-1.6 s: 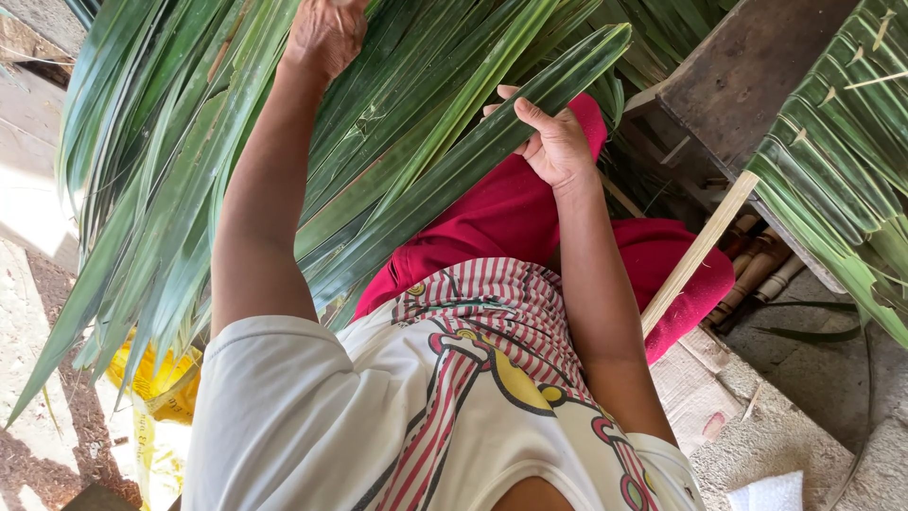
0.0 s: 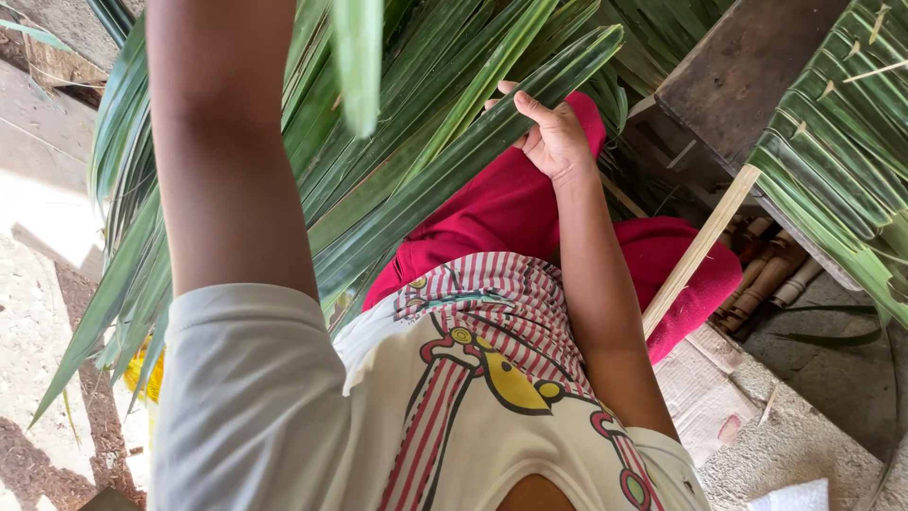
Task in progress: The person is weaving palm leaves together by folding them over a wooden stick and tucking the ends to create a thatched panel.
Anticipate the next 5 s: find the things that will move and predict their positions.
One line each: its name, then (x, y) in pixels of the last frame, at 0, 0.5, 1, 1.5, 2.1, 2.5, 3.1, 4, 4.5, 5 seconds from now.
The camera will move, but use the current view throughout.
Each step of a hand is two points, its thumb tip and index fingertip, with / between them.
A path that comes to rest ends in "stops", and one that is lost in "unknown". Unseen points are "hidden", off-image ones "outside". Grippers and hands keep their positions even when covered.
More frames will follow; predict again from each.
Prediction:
dark green palm leaf: (468, 153) (457, 168) (465, 157) (468, 158) (465, 146) (468, 146) (472, 145) (611, 131) (706, 195) (656, 109)
green palm leaf: hidden outside (394, 98) (401, 129) (450, 119) (459, 112) (464, 111) (617, 118) (714, 189) (667, 99)
right hand: (520, 95)/(504, 85) (515, 100)/(499, 89) (515, 103)/(502, 92) (514, 102)/(512, 86) (510, 107)/(510, 99) (509, 104)/(511, 98) (513, 102)/(514, 99) (783, 261)/(779, 258) (836, 268)/(828, 274) (813, 258)/(805, 262)

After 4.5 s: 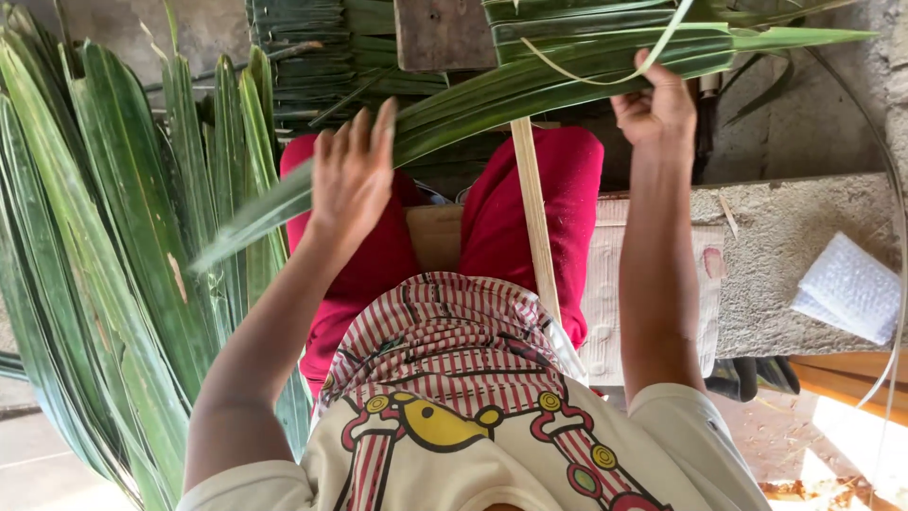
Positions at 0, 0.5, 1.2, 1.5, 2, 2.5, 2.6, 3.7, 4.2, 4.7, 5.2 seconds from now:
dark green palm leaf: (475, 106) (349, 99) (396, 144) (394, 133) (398, 128) (398, 133) (397, 130) (605, 104) (589, 95) (571, 108) (558, 101)
green palm leaf: (475, 97) (347, 85) (390, 134) (388, 123) (393, 119) (392, 124) (392, 121) (614, 98) (596, 88) (578, 100) (564, 90)
left hand: (367, 151)/(382, 98) (142, 160)/(107, 94) (504, 138)/(494, 80) (498, 144)/(512, 86) (507, 133)/(515, 82) (501, 114)/(499, 83) (484, 105)/(478, 89) (518, 93)/(523, 98) (519, 91)/(520, 99) (485, 78)/(504, 88) (477, 123)/(511, 124)
right hand: (647, 52)/(651, 60) (628, 59)/(630, 65) (589, 80)/(587, 85) (589, 80)/(585, 86) (583, 81)/(579, 83) (539, 83)/(537, 87) (540, 84)/(538, 89) (568, 105)/(561, 140) (616, 65)/(603, 83) (614, 92)/(607, 101) (603, 88)/(597, 88)

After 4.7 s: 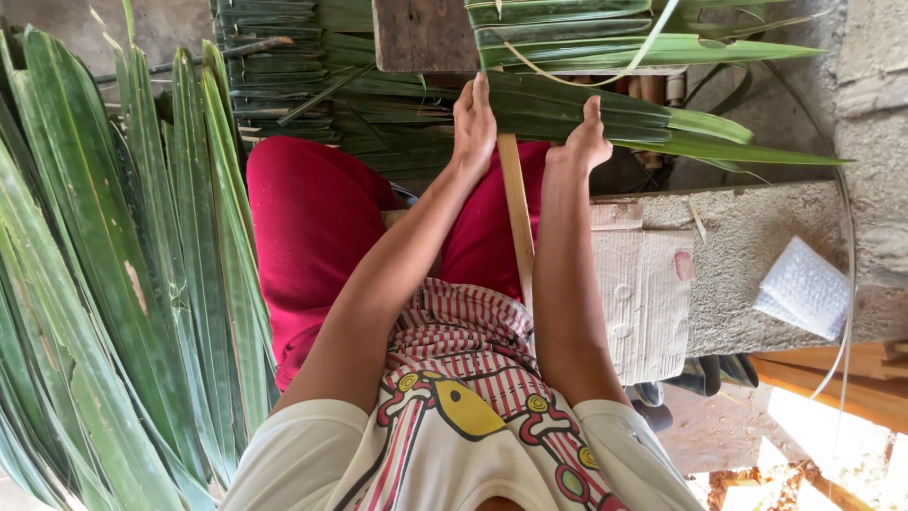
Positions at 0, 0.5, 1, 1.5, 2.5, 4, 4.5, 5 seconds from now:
dark green palm leaf: (560, 111) (548, 103) (551, 112) (551, 103) (549, 102) stops
green palm leaf: (567, 102) (555, 92) (558, 103) (557, 93) (556, 90) (550, 87) stops
left hand: (478, 78)/(495, 89) (470, 123)/(504, 125) (473, 112)/(494, 132) (471, 107)/(493, 124) (463, 67)/(478, 85) (464, 124)/(498, 116) (463, 121)/(486, 124) (460, 111)/(488, 110)
right hand: (601, 96)/(593, 105) (590, 91)/(584, 91) (590, 96)/(589, 116) (585, 82)/(588, 102) (582, 80)/(572, 88) stops

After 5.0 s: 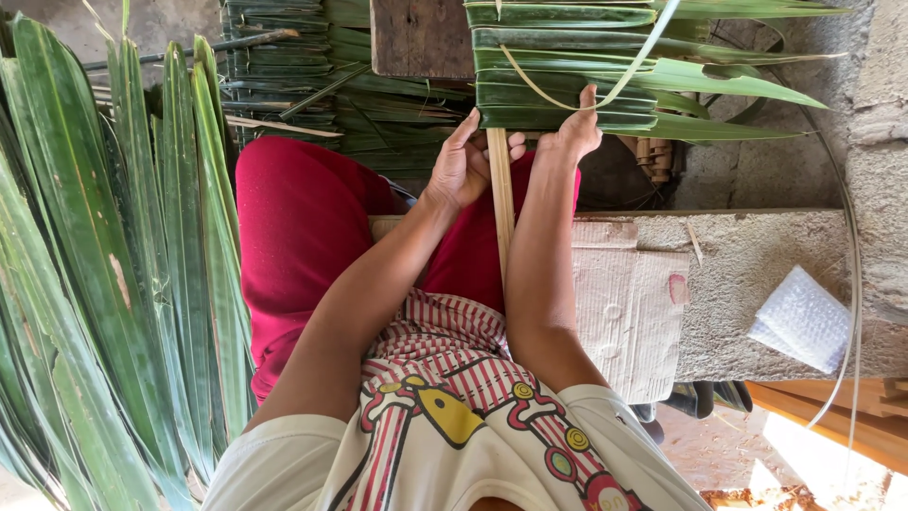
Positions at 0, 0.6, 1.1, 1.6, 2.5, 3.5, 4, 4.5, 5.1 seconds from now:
dark green palm leaf: (553, 109) (556, 102) (560, 98) (561, 96) (543, 83) (556, 75) (565, 83) stops
green palm leaf: (560, 97) (563, 90) (568, 85) (570, 84) (552, 70) (564, 61) (574, 69) stops
thatched leaf panel on wooden stick: (560, 35) (564, 38) (568, 36) (569, 35) (560, 19) (560, 10) (570, 10) stops
thin pale stitching strip: (631, 68) (631, 68) (631, 68) (631, 68) (631, 68) (631, 68) (631, 68) outside (612, 28)
left hand: (473, 112)/(500, 113) (471, 100)/(500, 104) (475, 91)/(502, 95) (501, 51)/(501, 64) (503, 51)/(502, 67) (498, 78)/(502, 87) outside outside (503, 40)/(496, 46)
right hand: (599, 87)/(584, 96) (597, 80)/(582, 99) (597, 78)/(581, 93) (611, 64)/(588, 88) (561, 54)/(555, 63) (522, 64)/(522, 58) (518, 50)/(534, 82) (529, 64)/(529, 74) (534, 68)/(528, 73)

